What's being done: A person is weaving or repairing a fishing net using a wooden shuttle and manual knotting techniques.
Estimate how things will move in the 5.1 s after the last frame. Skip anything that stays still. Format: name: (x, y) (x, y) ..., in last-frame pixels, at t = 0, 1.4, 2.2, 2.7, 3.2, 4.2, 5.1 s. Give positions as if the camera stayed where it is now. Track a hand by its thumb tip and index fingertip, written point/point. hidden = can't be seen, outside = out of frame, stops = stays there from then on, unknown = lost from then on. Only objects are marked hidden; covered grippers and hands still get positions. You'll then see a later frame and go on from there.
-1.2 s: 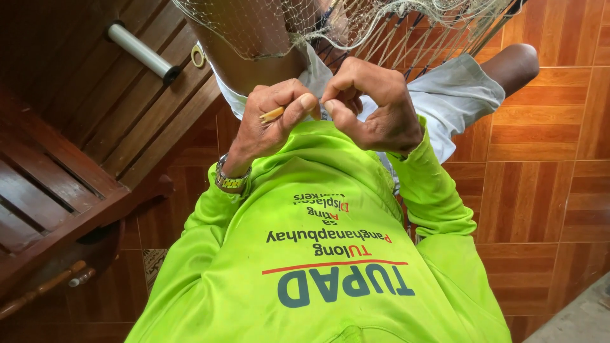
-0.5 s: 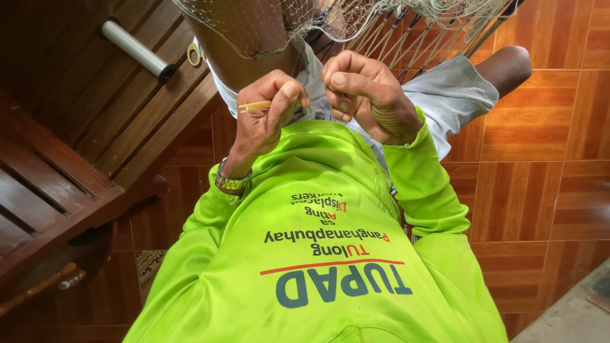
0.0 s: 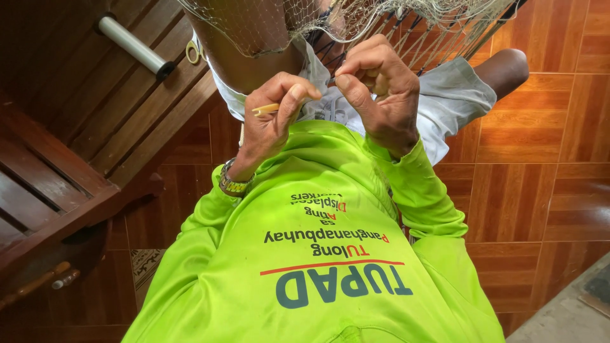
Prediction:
wooden netting shuttle: (276, 108) (299, 150) (314, 142) (348, 124) (383, 106) outside (409, 130)
white mesh fishing net: (267, 21) (267, 21) (267, 21) (267, 21) (267, 21) (228, 5) (220, 6)
left hand: (301, 86)/(317, 96) (312, 133)/(338, 135) (331, 135)/(350, 139) (351, 144)/(375, 87) (279, 67)/(336, 69) (297, 45)/(303, 62) (273, 38)/(306, 78)
right hand: (341, 75)/(344, 71) (352, 15)/(354, 11) (367, 5)/(370, 6) (361, 129)/(337, 126) (403, 106)/(399, 100) (551, 104)/(561, 94) (404, 133)/(391, 120)

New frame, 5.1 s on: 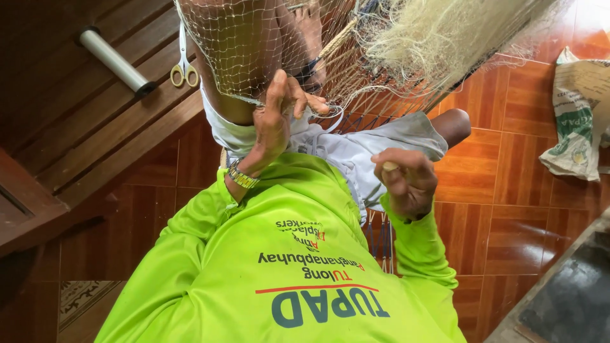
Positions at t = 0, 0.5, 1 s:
wooden netting shuttle: (391, 168) (366, 110) (370, 100)
white mesh fishing net: (253, 50) (260, 60) (264, 59)
right hand: (387, 170)/(376, 158) (385, 114)/(378, 103) (400, 106)/(388, 88)

